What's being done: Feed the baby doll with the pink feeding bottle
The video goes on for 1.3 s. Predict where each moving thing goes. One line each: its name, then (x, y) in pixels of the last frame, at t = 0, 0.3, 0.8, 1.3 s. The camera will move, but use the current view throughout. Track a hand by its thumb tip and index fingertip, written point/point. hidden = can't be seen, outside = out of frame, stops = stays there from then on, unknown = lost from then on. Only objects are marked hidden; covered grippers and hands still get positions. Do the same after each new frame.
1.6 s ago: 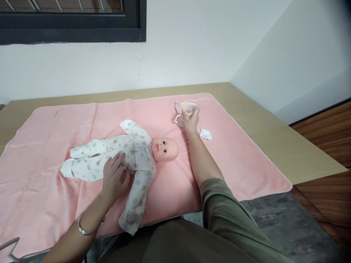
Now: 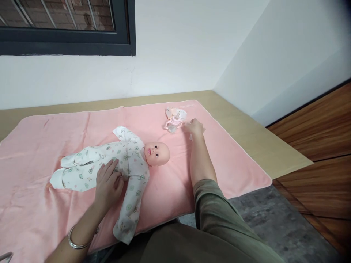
right hand: (185, 124)/(190, 124) (192, 123)/(195, 120) (171, 136)/(170, 140) (165, 146)/(158, 145)

